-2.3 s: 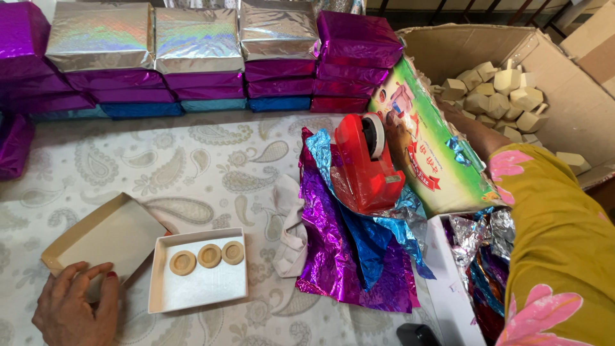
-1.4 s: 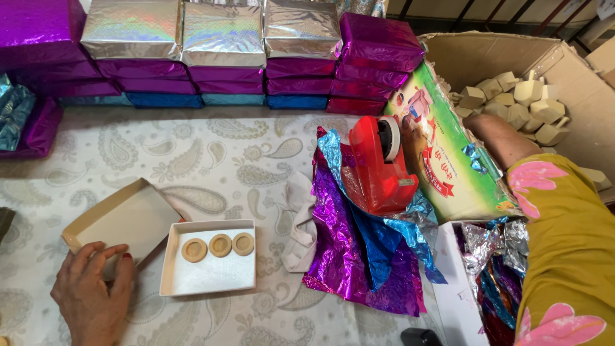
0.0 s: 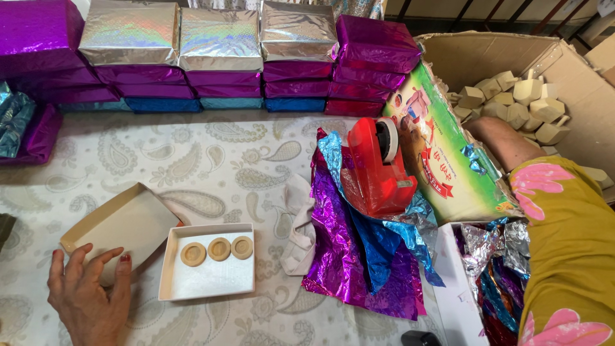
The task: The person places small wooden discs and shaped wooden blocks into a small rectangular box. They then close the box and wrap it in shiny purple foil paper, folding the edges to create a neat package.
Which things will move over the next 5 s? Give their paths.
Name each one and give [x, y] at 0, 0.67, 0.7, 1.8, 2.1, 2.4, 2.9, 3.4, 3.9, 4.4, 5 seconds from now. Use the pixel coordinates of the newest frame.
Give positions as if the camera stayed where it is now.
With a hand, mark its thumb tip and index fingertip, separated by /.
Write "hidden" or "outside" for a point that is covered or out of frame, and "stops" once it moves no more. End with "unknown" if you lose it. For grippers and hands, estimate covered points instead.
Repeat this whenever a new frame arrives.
wooden block with peg: hidden hidden hidden hidden hidden hidden hidden [467, 83] [543, 28] [356, 84] [279, 272]
wooden block with peg: hidden hidden hidden hidden hidden hidden hidden hidden [556, 54] [384, 116] [308, 271]
left hand: [126, 263]/[118, 259] [135, 263]/[126, 254] [135, 264]/[126, 254] [138, 263]/[128, 251] [138, 264]/[129, 252] [139, 265]/[130, 252] [137, 264]/[130, 251] [133, 263]/[127, 254] [136, 259]/[128, 249] [140, 260]/[129, 250] [224, 311]/[212, 289]
right hand: [462, 134]/[459, 129] [462, 134]/[457, 128] [462, 135]/[457, 129] [462, 133]/[456, 128] [462, 136]/[457, 130] [460, 134]/[456, 127] [461, 135]/[458, 126] [479, 87]/[477, 75] [544, 35]/[555, 24] [406, 97]/[408, 77] [295, 276]/[293, 250]

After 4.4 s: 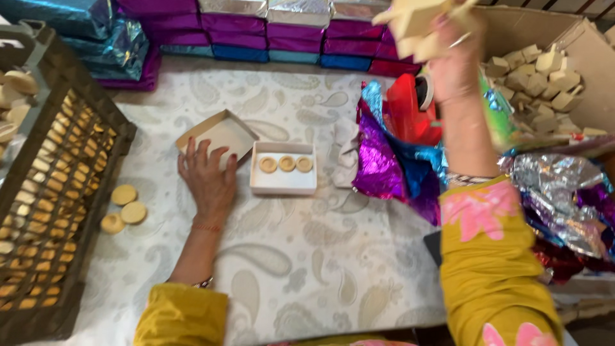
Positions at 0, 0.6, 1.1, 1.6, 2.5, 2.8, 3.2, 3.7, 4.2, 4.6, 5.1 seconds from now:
wooden block with peg: [411, 14] [334, 172] [321, 184] [297, 167] [260, 157] [263, 157] stops
wooden block with peg: [428, 41] [355, 177] [345, 186] [344, 185] [344, 182] [343, 182] [343, 187] [325, 201] [324, 198] [292, 158] [285, 156]
wooden block with peg: hidden [350, 188] [340, 196] [337, 193] [337, 191] [338, 191] [335, 188] [331, 183] [327, 179] [352, 168] [347, 170]
left hand: [234, 157]/[226, 150] [299, 188]/[293, 171] [304, 194]/[299, 183] [284, 179]/[281, 177] [259, 168]/[253, 176] [260, 170]/[253, 181] [279, 169]/[269, 158] [318, 207]/[327, 194] [307, 201]/[315, 195] [285, 171]/[281, 169] [281, 160]/[275, 169]
right hand: [446, 23]/[448, 12] [346, 176]/[342, 163] [332, 190]/[331, 174] [333, 186]/[333, 172] [333, 184]/[334, 171] [334, 185]/[335, 171] [323, 192]/[331, 172] [315, 204]/[317, 180] [314, 206]/[327, 169] [344, 172]/[352, 154] [338, 174]/[346, 156]

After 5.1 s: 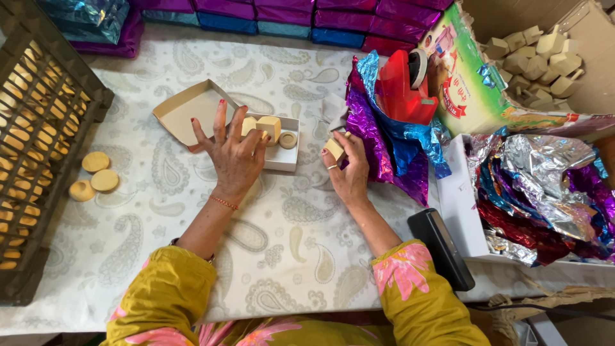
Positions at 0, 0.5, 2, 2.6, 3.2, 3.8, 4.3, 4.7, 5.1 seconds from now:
wooden block with peg: [334, 148] [332, 149] [331, 151] [331, 152] [311, 162] [311, 155] [288, 129] stops
left hand: [266, 134]/[258, 143] [270, 142]/[266, 146] [268, 146]/[262, 152] [267, 138]/[258, 145] [313, 168]/[309, 159] [302, 162]/[303, 154] [283, 141]/[275, 145] [290, 137]/[283, 138] [287, 146]/[280, 150]
right hand: [324, 151]/[335, 133] [323, 152]/[332, 135] [324, 151]/[332, 135] [327, 153]/[332, 134] [317, 167]/[316, 153] [322, 163]/[317, 149] [320, 160]/[334, 132] stops

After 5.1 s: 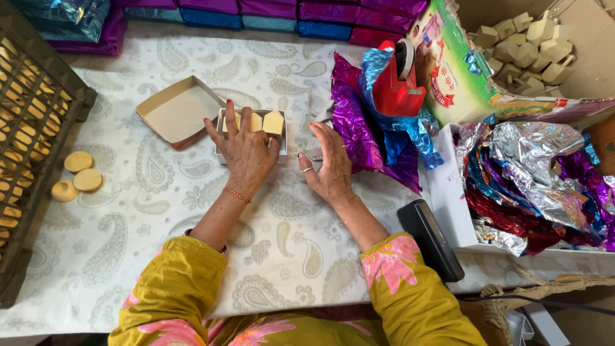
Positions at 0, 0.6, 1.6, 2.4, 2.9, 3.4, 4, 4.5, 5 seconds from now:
orange and red printed box lid: [181, 111] [181, 111] [215, 74] [275, 136] [313, 94] [267, 128] [262, 136] [259, 140] [262, 144]
white cardboard box base: [251, 136] [251, 136] [251, 136] [251, 136] [251, 136] [251, 143] [270, 161] [272, 168] hidden
left hand: [272, 141]/[265, 145] [273, 141]/[263, 145] [212, 107]/[213, 107] [245, 132]/[249, 137] [217, 108]/[220, 96] [219, 109]/[233, 109] [240, 118]/[236, 108] [237, 116]/[237, 109] [239, 120]/[240, 115]
right hand: [302, 155]/[313, 125] [303, 155]/[312, 127] [309, 150]/[320, 125] [321, 146]/[334, 119] [344, 129]/[338, 128] [312, 141]/[311, 142] [304, 145]/[311, 150] [304, 146]/[307, 138] [309, 143]/[310, 136]

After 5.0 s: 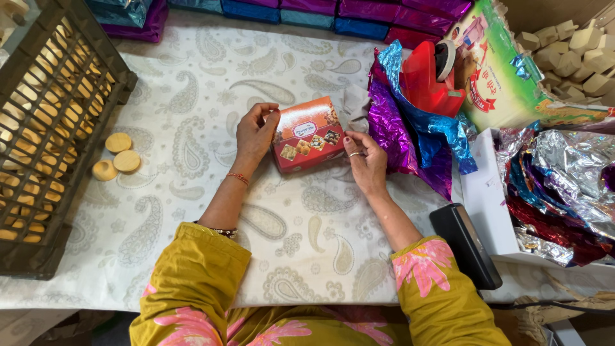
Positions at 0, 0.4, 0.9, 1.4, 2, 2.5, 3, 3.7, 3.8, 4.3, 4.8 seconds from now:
orange and red printed box lid: [307, 136] [310, 141] [312, 141] [309, 141] [309, 141] [309, 141] [297, 142] [287, 145] [277, 150] [289, 145] [281, 145]
white wiping cloth: [356, 106] [356, 106] [356, 106] [366, 120] [342, 143] [355, 139] [346, 138] [287, 124] [297, 118] [290, 147] [296, 119]
left hand: [277, 112]/[277, 108] [280, 114]/[278, 121] [281, 116]/[278, 118] [301, 121]/[301, 110] [336, 147]/[343, 139] [288, 119]/[283, 105] [286, 120]/[287, 114] stops
right hand: [345, 139]/[346, 132] [349, 140]/[349, 137] [353, 138]/[352, 135] [363, 138]/[364, 126] [336, 164]/[343, 146] [356, 141]/[358, 124] [337, 146]/[347, 138] [286, 135]/[286, 109] [296, 131]/[297, 106] [286, 159]/[293, 128] [292, 132]/[297, 106]

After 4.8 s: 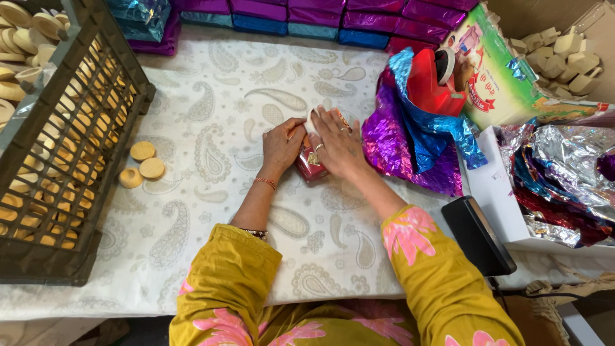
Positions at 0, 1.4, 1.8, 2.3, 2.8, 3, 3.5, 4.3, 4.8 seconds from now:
white wiping cloth: [318, 123] [359, 126] [314, 152] [348, 127] [362, 138] [368, 127] [318, 143] [359, 119] [309, 119]
left hand: [302, 126]/[306, 122] [304, 125]/[307, 121] [305, 125]/[307, 119] [304, 125]/[306, 121] [303, 125]/[306, 121] [302, 125]/[305, 120] [302, 126]/[305, 120] [308, 120]/[299, 95] [292, 116]/[293, 98]
right hand: [313, 136]/[316, 112] [360, 135]/[362, 121] [317, 166]/[312, 144] [353, 134]/[351, 118] [358, 134]/[362, 141] [364, 128]/[367, 129] [314, 160]/[311, 139] [355, 138]/[363, 119] [337, 148]/[348, 125]

